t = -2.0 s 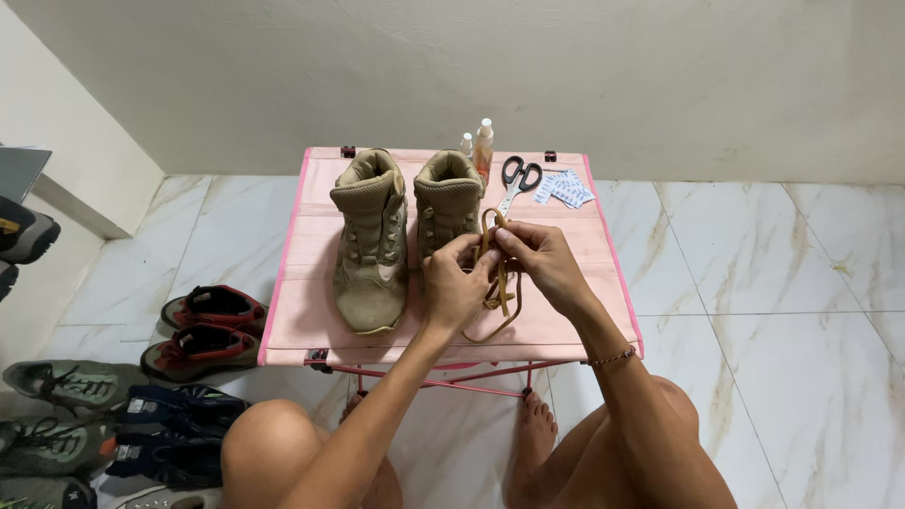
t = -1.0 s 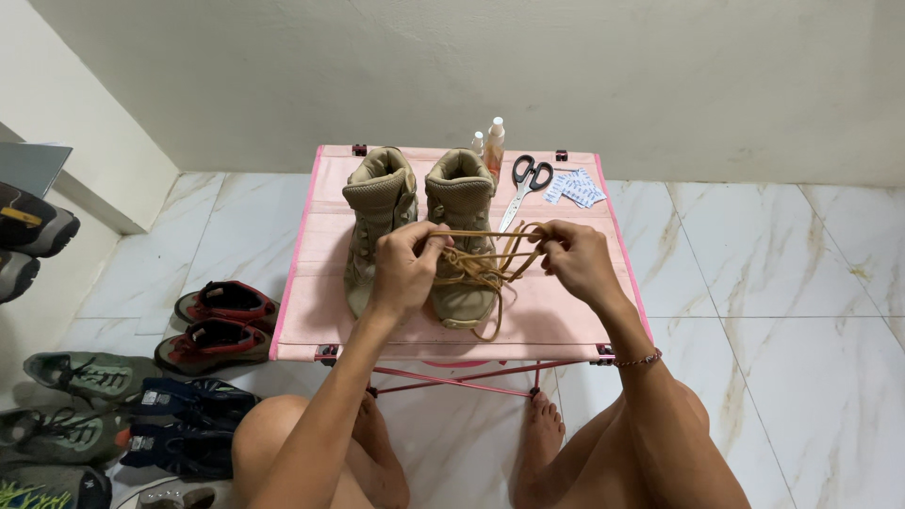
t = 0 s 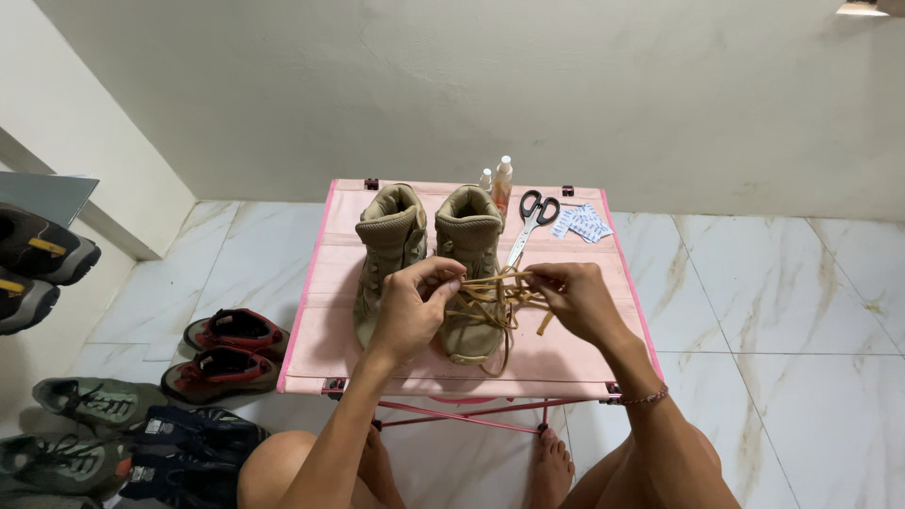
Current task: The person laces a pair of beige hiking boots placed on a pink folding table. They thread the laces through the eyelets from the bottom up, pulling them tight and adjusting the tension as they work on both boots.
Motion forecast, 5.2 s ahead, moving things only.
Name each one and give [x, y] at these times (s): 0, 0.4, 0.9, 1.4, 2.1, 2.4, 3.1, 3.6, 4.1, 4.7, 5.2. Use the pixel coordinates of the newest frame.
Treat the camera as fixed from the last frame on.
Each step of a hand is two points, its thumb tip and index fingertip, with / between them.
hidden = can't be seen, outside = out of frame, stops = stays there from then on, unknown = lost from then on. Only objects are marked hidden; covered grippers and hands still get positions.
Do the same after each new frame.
beige hiking boot: [390, 260] [390, 260] [390, 260] [390, 260] [390, 260] [390, 260] [390, 260] [390, 265] [384, 258] [356, 269] [356, 269]
tan shoelaces: [502, 297] [532, 297] [546, 297] [525, 294] [525, 298] [559, 291] stops
left hand: [457, 283]/[468, 272] [439, 274]/[446, 272] [459, 276]/[462, 261] [404, 239]/[394, 240] [418, 249]/[398, 233] [472, 281]/[458, 244] [447, 281]/[443, 264] [421, 291]/[384, 264] [415, 291]/[355, 254] [413, 273]/[349, 242] [470, 273]/[470, 276]
right hand: [529, 282]/[522, 272] [607, 272]/[602, 264] [484, 301]/[477, 294] [539, 305]/[537, 305] [543, 292]/[546, 265] [464, 314]/[467, 250] [469, 284]/[467, 275] [474, 285]/[469, 275] [472, 290]/[470, 280] [469, 287]/[468, 280] [479, 287]/[470, 276]

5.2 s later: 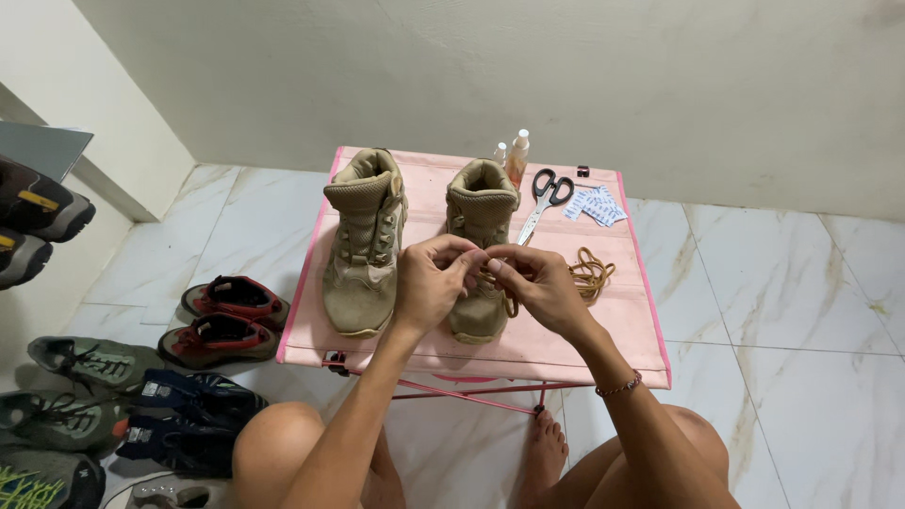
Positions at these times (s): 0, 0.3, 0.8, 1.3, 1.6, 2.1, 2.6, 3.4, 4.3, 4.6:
tan shoelaces: [577, 276] [549, 286] [561, 277] [581, 276] [581, 277] [556, 279] [560, 280] [530, 281] [545, 273] [542, 281]
left hand: [482, 250]/[481, 254] [420, 207]/[420, 212] [432, 211]/[411, 202] [463, 278]/[464, 252] [465, 268]/[461, 262] [490, 285]/[480, 272] [448, 254]/[456, 233] [523, 293]/[520, 248] [394, 189]/[409, 190] [395, 188]/[411, 188]
right hand: [490, 266]/[481, 254] [535, 256]/[536, 270] [589, 214]/[598, 246] [484, 273]/[489, 261] [487, 267]/[487, 262] [585, 212]/[581, 207] [620, 247]/[610, 241] [524, 238]/[512, 224] [599, 259]/[589, 250] [570, 280]/[550, 228]

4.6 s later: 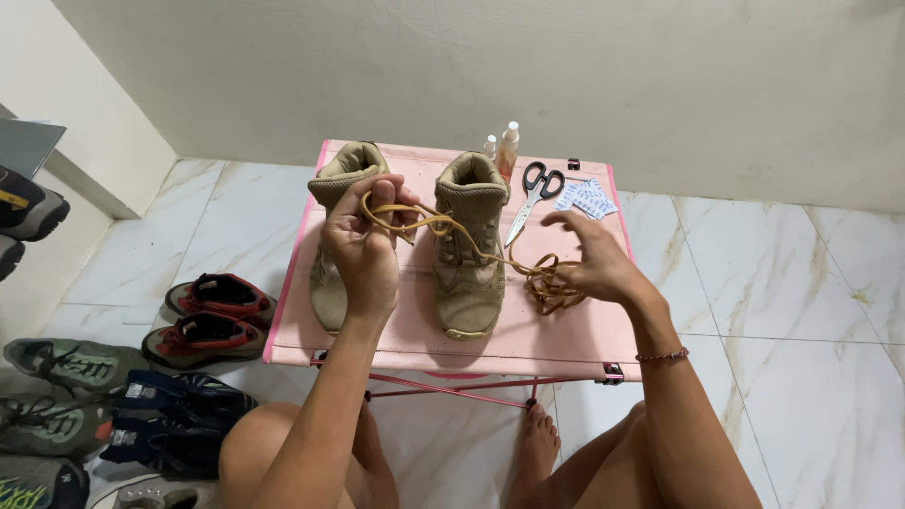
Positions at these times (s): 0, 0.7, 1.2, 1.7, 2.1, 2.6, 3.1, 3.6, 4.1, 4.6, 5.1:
tan shoelaces: [534, 274] [527, 290] [528, 263] [537, 262] [530, 265] [529, 286] [533, 290] [522, 285] [510, 288] [507, 278] [483, 265]
left hand: [383, 180]/[400, 181] [533, 273]/[521, 286] [404, 191]/[415, 222] [337, 177]/[350, 207] [343, 173]/[349, 209] [430, 203]/[422, 230] [519, 290]/[519, 223] [455, 213]/[465, 220] [347, 186]/[373, 195] [401, 192]/[420, 206] [495, 246]/[502, 242]
right hand: [562, 272]/[542, 220] [508, 233]/[511, 216] [547, 250]/[540, 245] [564, 223]/[562, 231] [597, 214]/[603, 239] [573, 224]/[560, 224] [578, 198]/[495, 183] [540, 258]/[524, 216] [532, 287]/[530, 287] [516, 313]/[509, 283] [496, 289]/[491, 218]

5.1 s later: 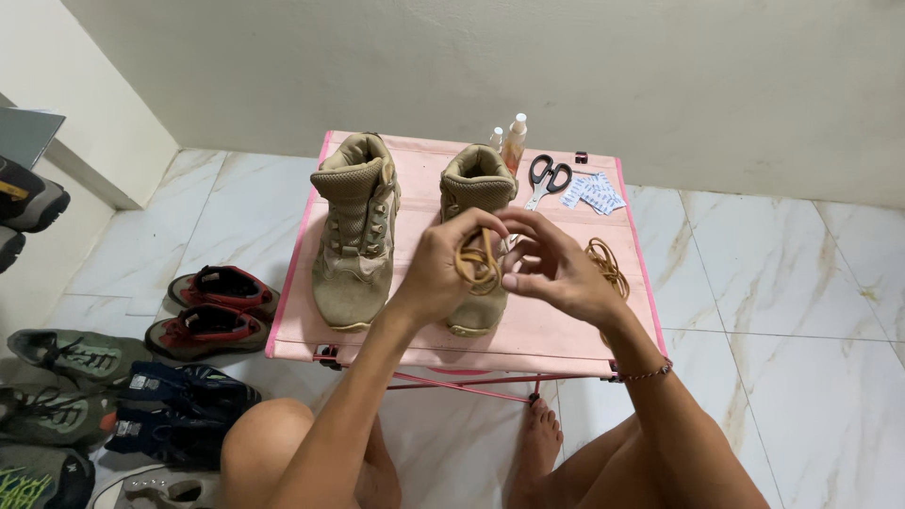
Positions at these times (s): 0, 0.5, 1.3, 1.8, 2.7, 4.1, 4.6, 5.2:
tan shoelaces: [488, 263] [503, 251] [585, 265] [545, 269] [587, 277] stops
left hand: [501, 244]/[507, 240] [476, 244]/[487, 232] [495, 235]/[490, 234] [461, 229]/[476, 259] [467, 256]/[471, 246] [471, 265]/[478, 260] stops
right hand: [501, 287]/[496, 215] [537, 226]/[535, 217] [484, 267]/[486, 208] [547, 226]/[550, 231] [500, 247]/[499, 255] [490, 262]/[486, 255] [495, 260]/[489, 254] [505, 275]/[497, 265]

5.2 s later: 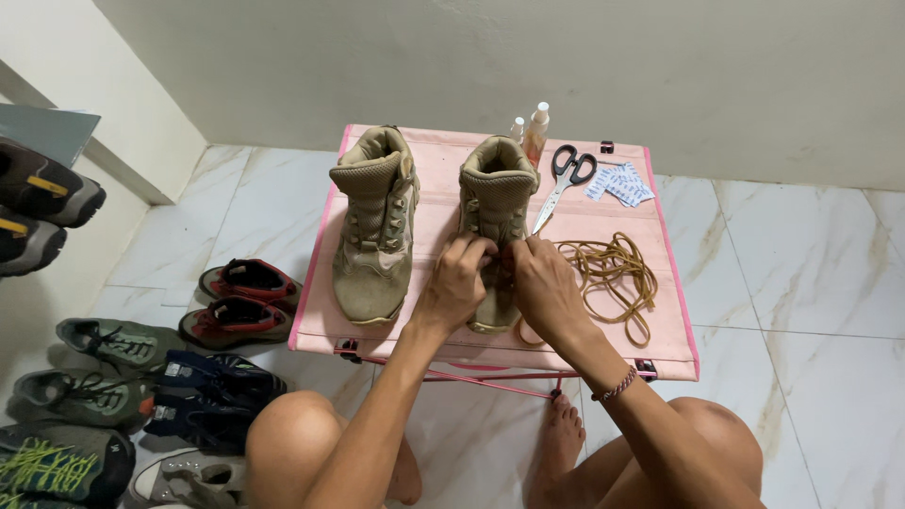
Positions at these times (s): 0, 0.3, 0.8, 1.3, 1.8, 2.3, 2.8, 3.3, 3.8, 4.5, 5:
beige hiking boot: [495, 230] [495, 230] [495, 230] [495, 230] [495, 230] [495, 230] [495, 230] [495, 230] [495, 230] [519, 247] [522, 246]
left hand: [489, 257]/[494, 254] [490, 257]/[496, 253] [489, 259]/[495, 253] [483, 259]/[480, 233] [483, 260]/[478, 242] [487, 255]/[484, 253] [478, 252]/[480, 252] [487, 253]/[481, 240] [441, 244]/[443, 234] [496, 248]/[496, 257] [426, 232]/[428, 211]
right hand: [524, 270]/[517, 260] [523, 273]/[520, 258] [524, 268]/[514, 256] [505, 256]/[510, 247] [512, 263]/[517, 242] [511, 260]/[510, 250] [509, 257]/[509, 248] [505, 283]/[515, 278] [528, 219]/[537, 222] [545, 246]/[553, 239] [545, 255]/[556, 248]

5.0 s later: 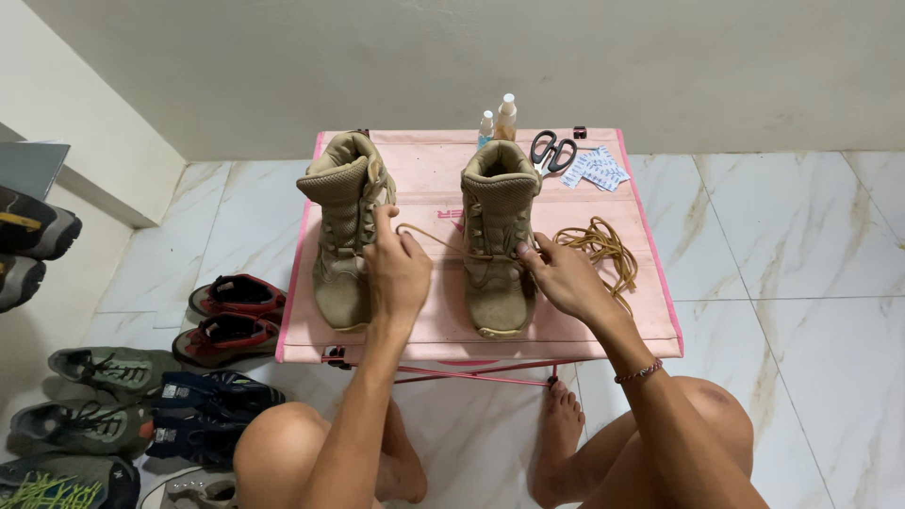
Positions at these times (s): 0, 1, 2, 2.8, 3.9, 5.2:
tan shoelaces: [587, 257] [549, 262] [543, 254] [542, 249] [556, 248] [563, 244]
left hand: [402, 235]/[401, 214] [481, 254]/[467, 267] [443, 226]/[441, 220] [515, 283]/[498, 235] [459, 208]/[468, 227] [505, 254]/[494, 226]
right hand: [523, 247]/[535, 238] [533, 252]/[530, 247] [545, 224]/[540, 210] [527, 212]/[517, 234] [574, 227]/[562, 216] [557, 172]/[553, 173]

